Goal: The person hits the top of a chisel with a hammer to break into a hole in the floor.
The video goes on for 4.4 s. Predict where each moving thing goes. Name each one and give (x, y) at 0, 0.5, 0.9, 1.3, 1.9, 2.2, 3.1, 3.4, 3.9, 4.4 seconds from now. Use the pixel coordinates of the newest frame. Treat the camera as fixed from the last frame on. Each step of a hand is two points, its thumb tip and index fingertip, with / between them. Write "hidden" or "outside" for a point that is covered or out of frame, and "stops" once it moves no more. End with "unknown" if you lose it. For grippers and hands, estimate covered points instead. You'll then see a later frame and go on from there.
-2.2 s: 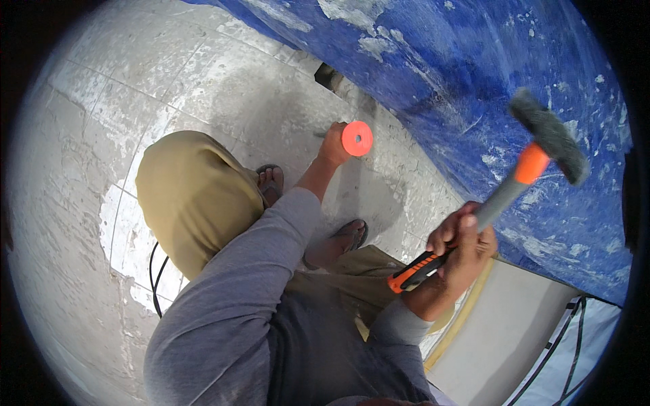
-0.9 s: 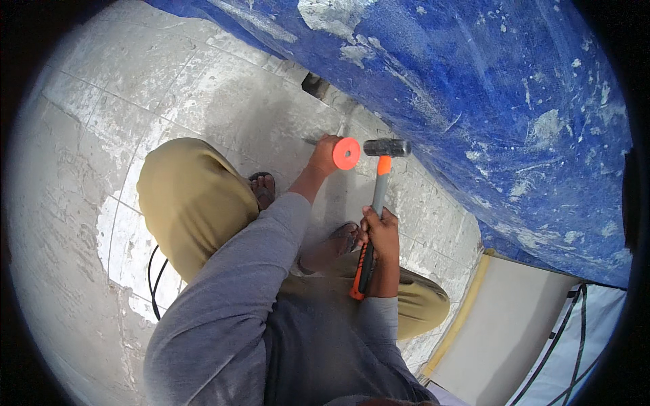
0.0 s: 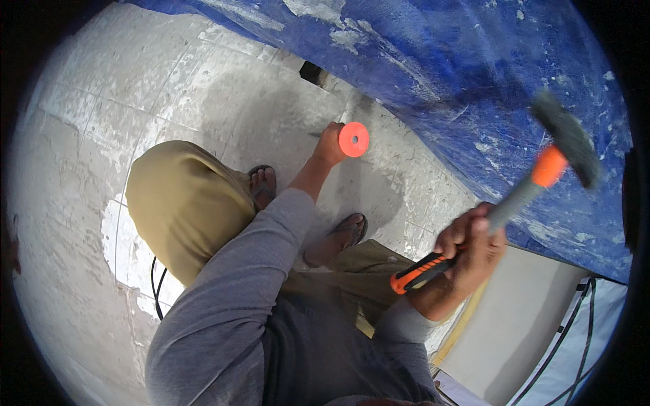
hammer with orange and gray handle: (515, 201) (379, 185) (523, 198) (398, 189) (364, 194) (430, 201) (385, 192) (347, 204) (348, 201) (362, 194)
chisel with orange hand guard: (347, 139) (340, 128) (334, 130) (343, 140) (334, 141) (339, 153) (338, 134) (295, 99) (319, 126) (296, 167)
left hand: (353, 139)/(350, 136) (353, 133)/(350, 125) (346, 133)/(342, 126) (352, 141)/(351, 133) (352, 145)/(351, 137) (349, 156)/(346, 146) (343, 138)/(339, 127) (304, 90)/(300, 93) (329, 119)/(323, 117) (306, 163)/(299, 165)
right hand: (484, 216)/(474, 212) (365, 203)/(365, 209) (469, 180)/(466, 183) (384, 206)/(384, 214) (352, 206)/(355, 213) (401, 207)/(398, 212) (369, 202)/(367, 208) (335, 211)/(335, 215) (339, 211)/(339, 213) (386, 227)/(389, 218)

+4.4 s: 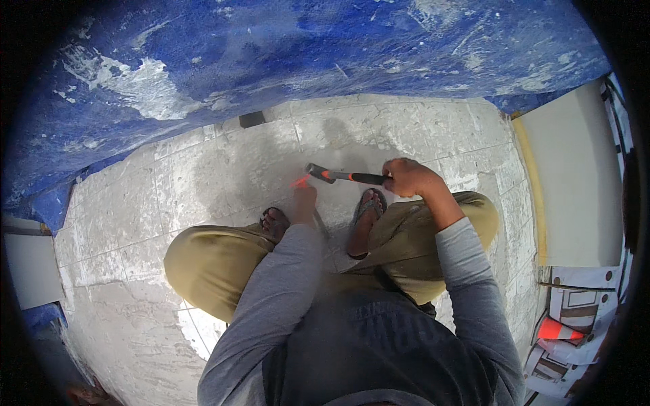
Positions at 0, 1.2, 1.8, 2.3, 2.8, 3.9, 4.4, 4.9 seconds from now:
hammer with orange and gray handle: (350, 177) (369, 137) (367, 139) (368, 137) (373, 140) (377, 168) (383, 188) (374, 200)
chisel with orange hand guard: (306, 193) (324, 200) stops
left hand: (311, 184)/(309, 190) (228, 261)/(225, 269) (250, 317)/(248, 325) (253, 325)/(250, 333) (244, 293)/(239, 301) (268, 161)/(255, 148) (319, 183)/(299, 183) (310, 182)/(310, 185)
right hand: (387, 187)/(387, 178) (378, 112)/(385, 117) (390, 102)/(395, 115) (387, 104)/(392, 113) (386, 115)/(392, 121) (378, 158)/(371, 160) (381, 193)/(376, 192) (363, 201)/(362, 203)

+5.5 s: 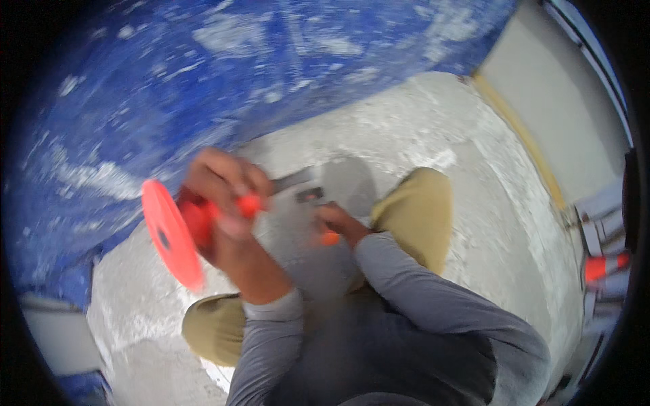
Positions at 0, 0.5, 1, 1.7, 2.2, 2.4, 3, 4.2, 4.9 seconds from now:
hammer with orange and gray handle: (318, 211) (313, 209) (313, 202) (318, 216) (317, 215) (319, 215) (320, 214) (296, 194) (301, 195)
chisel with orange hand guard: (218, 211) (271, 368) (230, 369) (191, 219) (225, 183) (225, 183) (231, 186) (250, 185) (258, 187)
left hand: (232, 215)/(239, 207) outside/(288, 356) (253, 372)/(234, 346) (192, 201)/(192, 205) (244, 170)/(236, 171) (244, 173)/(236, 173) (250, 176)/(241, 177) (272, 173)/(267, 173) (279, 176)/(274, 175)
right hand: (317, 211)/(317, 215) (310, 218)/(311, 222) (312, 216)/(312, 218) (314, 220)/(311, 222) (318, 233)/(321, 232) (319, 229)/(321, 231) (321, 230)/(324, 232) (309, 207)/(312, 207) (316, 204)/(319, 205)

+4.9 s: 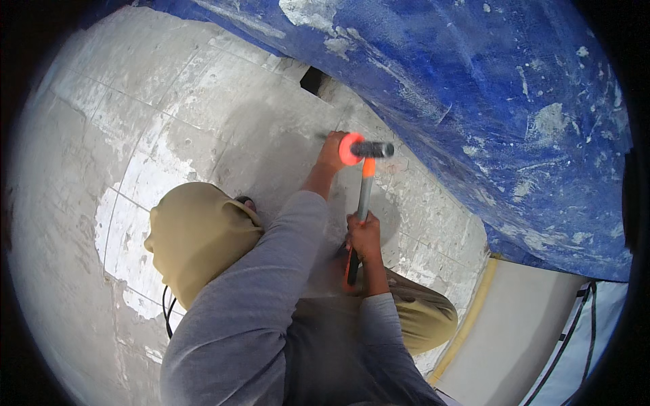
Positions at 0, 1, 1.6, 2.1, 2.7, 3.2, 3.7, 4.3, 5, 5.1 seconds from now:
hammer with orange and gray handle: (364, 198) (520, 223) (372, 211) (415, 222) (445, 233) (398, 212) (468, 223) (392, 205) (414, 207) (428, 209)
chisel with orange hand guard: (345, 147) (356, 155) (355, 159) (355, 160) (350, 161) (361, 165) (348, 154) (348, 162) stops
left hand: (356, 155)/(354, 149) (361, 159)/(360, 154) (368, 161)/(368, 154) (361, 161)/(361, 156) (357, 163)/(356, 156) (367, 167)/(367, 162) (353, 157)/(352, 151) (358, 162)/(358, 155) stops
right hand: (366, 219)/(365, 221) (489, 223)/(482, 219) (358, 228)/(360, 229) (384, 222)/(382, 225) (411, 220)/(408, 224) (375, 230)/(377, 235) (433, 228)/(429, 232) (374, 224)/(375, 226) (388, 223)/(388, 227) (399, 223)/(398, 227)

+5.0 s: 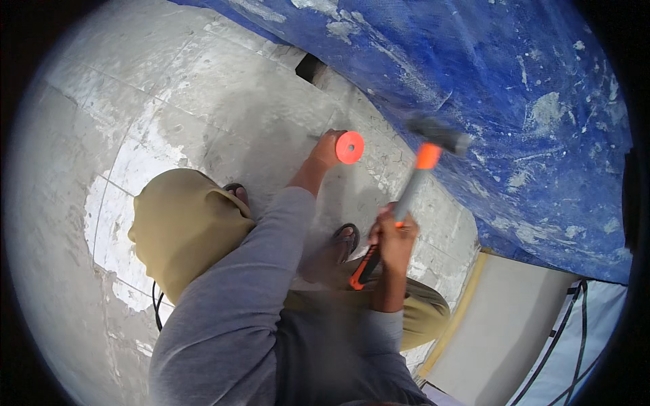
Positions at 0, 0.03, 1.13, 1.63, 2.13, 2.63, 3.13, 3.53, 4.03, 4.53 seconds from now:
hammer with orange and gray handle: (410, 193) (424, 195) (366, 188) (461, 204) (396, 194) (411, 185) (510, 215) (394, 174) (349, 191) (466, 207)
chisel with orange hand guard: (343, 146) (344, 147) (327, 132) (332, 141) (338, 151) (332, 135) (325, 131) (320, 130) (324, 140) (339, 150)
left hand: (351, 149)/(350, 141) (352, 150)/(352, 143) (341, 139)/(339, 133) (341, 143)/(339, 134) (345, 153)/(346, 146) (340, 135)/(338, 132) (331, 132)/(329, 126) (331, 130)/(329, 120) (341, 143)/(339, 132) (346, 154)/(346, 145)
right hand: (383, 209)/(384, 213) (395, 209)/(394, 213) (356, 203)/(358, 203) (404, 195)/(405, 195) (372, 209)/(373, 212) (382, 201)/(384, 203) (455, 181)/(452, 183) (372, 197)/(372, 199) (338, 207)/(340, 212) (424, 197)/(423, 202)

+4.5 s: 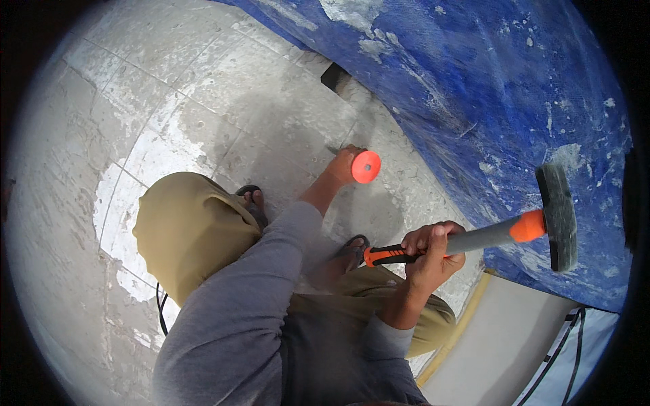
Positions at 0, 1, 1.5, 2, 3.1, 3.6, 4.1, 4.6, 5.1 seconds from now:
hammer with orange and gray handle: (477, 239) (382, 206) (500, 230) (398, 208) (400, 207) (431, 212) (364, 202) (452, 224) (450, 218)
chisel with orange hand guard: (359, 163) (358, 150) (354, 150) (353, 158) (361, 150) (349, 147) (348, 147) (358, 151) (346, 141)
left hand: (365, 168)/(366, 159) (362, 153)/(362, 149) (358, 149)/(357, 145) (359, 159)/(359, 153) (366, 152)/(365, 144) (357, 149)/(355, 142) (361, 153)/(361, 142) (363, 152)/(362, 147) (352, 143)/(350, 137)
right hand: (440, 225)/(438, 229) (371, 219)/(374, 219) (459, 215)/(456, 217) (375, 224)/(374, 228) (376, 223)/(378, 226) (404, 221)/(403, 225) (355, 219)/(360, 216) (417, 223)/(417, 226) (416, 225)/(414, 227)

